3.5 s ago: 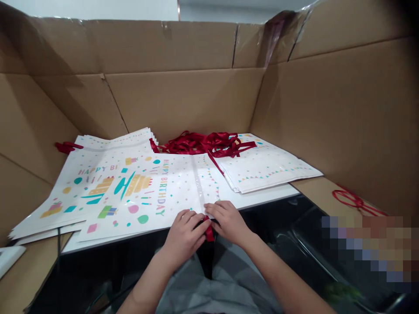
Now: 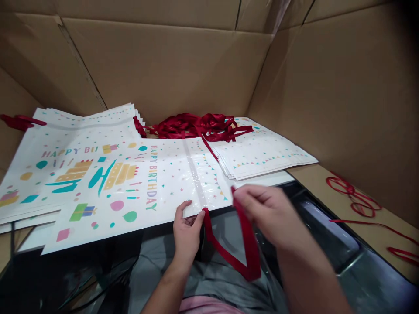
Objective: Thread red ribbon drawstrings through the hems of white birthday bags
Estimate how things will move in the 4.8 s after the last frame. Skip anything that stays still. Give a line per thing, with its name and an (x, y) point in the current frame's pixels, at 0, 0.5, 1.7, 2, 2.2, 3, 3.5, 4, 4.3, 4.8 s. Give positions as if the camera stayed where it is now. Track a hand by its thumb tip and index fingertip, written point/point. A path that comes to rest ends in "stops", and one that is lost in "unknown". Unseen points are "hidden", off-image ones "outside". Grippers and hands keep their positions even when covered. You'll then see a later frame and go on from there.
red ribbon drawstring: (245, 269) (210, 239) (202, 238) (204, 240) (204, 239) (203, 238) (201, 239) (201, 240) (200, 240) (201, 235)
long metal threading needle: (247, 263) (234, 272) (229, 274) (230, 278) (229, 275) (229, 278) (229, 278) (227, 275) (224, 268) (223, 264)
left hand: (204, 210)/(191, 202) (203, 211)/(190, 203) (197, 221)/(192, 209) (194, 230)/(188, 223) (197, 230)/(194, 226) (200, 235)/(197, 225) (194, 227)/(197, 222) (192, 235)/(201, 227) (192, 234)/(201, 227) (192, 218)/(189, 217)
right hand: (234, 194)/(238, 211) (210, 222)/(214, 237) (206, 218)/(207, 231) (205, 219)/(208, 233) (206, 219)/(208, 232) (204, 219)/(204, 232) (204, 221)/(204, 232) (203, 221)/(203, 232) (203, 221)/(203, 233) (202, 222)/(202, 236)

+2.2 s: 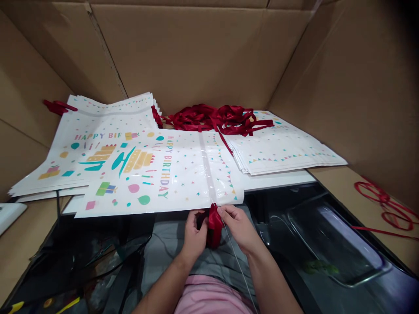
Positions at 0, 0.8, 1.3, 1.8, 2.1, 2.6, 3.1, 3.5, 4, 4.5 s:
long metal threading needle: (237, 260) (237, 263) (236, 262) (235, 259) (232, 253) (231, 250) (231, 255) (234, 259) (235, 259) (233, 255)
left hand: (207, 217)/(204, 213) (210, 222)/(208, 213) (205, 214)/(208, 210) (203, 220)/(211, 214) (203, 220)/(212, 214) (204, 205)/(200, 204) (206, 211)/(196, 203) (207, 217)/(203, 213) (200, 221)/(203, 216) (210, 211)/(210, 207)

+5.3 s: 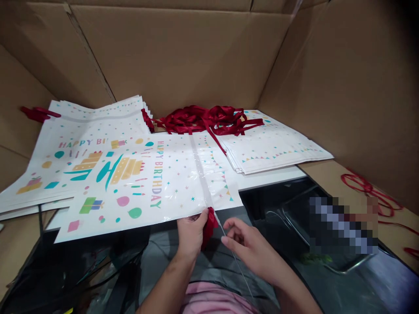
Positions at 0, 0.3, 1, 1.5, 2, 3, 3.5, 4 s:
white birthday bag: (152, 180) (151, 182) (143, 183) (141, 182) (142, 182) (142, 183) (142, 185) (138, 187)
red ribbon drawstring: (209, 226) (211, 225) (203, 227) (203, 223) (204, 229) (202, 222) (196, 218) (194, 224)
long metal threading needle: (232, 253) (232, 257) (223, 260) (225, 268) (224, 263) (218, 247) (210, 236) (201, 228)
left hand: (209, 207)/(201, 198) (209, 209)/(201, 199) (200, 208)/(192, 198) (199, 210)/(194, 203) (198, 230)/(196, 222) (194, 212)/(194, 216) (195, 212)/(196, 215) (186, 217)/(188, 225)
right hand: (220, 234)/(221, 232) (216, 221)/(223, 222) (213, 237)/(220, 237) (204, 227)/(208, 213) (205, 226)/(207, 214) (207, 222)/(207, 216) (206, 221)/(203, 218) (206, 285)/(197, 272)

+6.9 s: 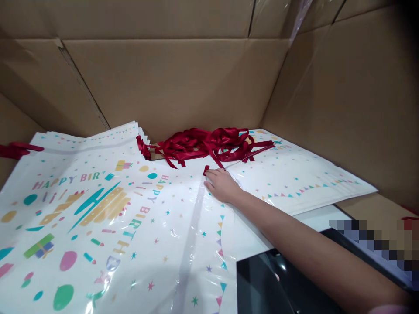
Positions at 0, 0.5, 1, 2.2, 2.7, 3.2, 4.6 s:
white birthday bag: (131, 240) (131, 232) (138, 241) (149, 234) (145, 231) (142, 234) (148, 233)
red ribbon drawstring: (206, 170) (206, 171) outside outside outside outside outside

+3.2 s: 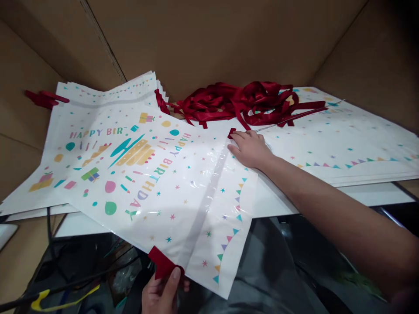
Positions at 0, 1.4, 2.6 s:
red ribbon drawstring: (164, 263) (162, 276) (170, 253)

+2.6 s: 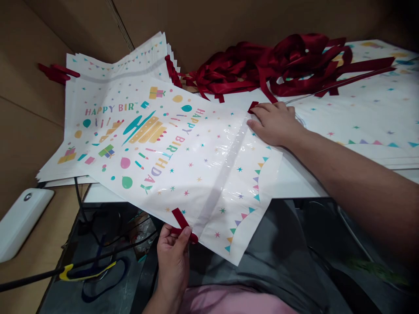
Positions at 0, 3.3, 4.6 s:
white birthday bag: (182, 159) (108, 112) (124, 106)
red ribbon drawstring: (183, 224) outside (46, 0)
long metal threading needle: (334, 87) hidden (332, 60)
left hand: (189, 226)/(181, 221) (168, 183)/(162, 166) (291, 111)/(292, 112)
right hand: (248, 120)/(251, 111) (53, 16)/(56, 17) (361, 56)/(327, 65)

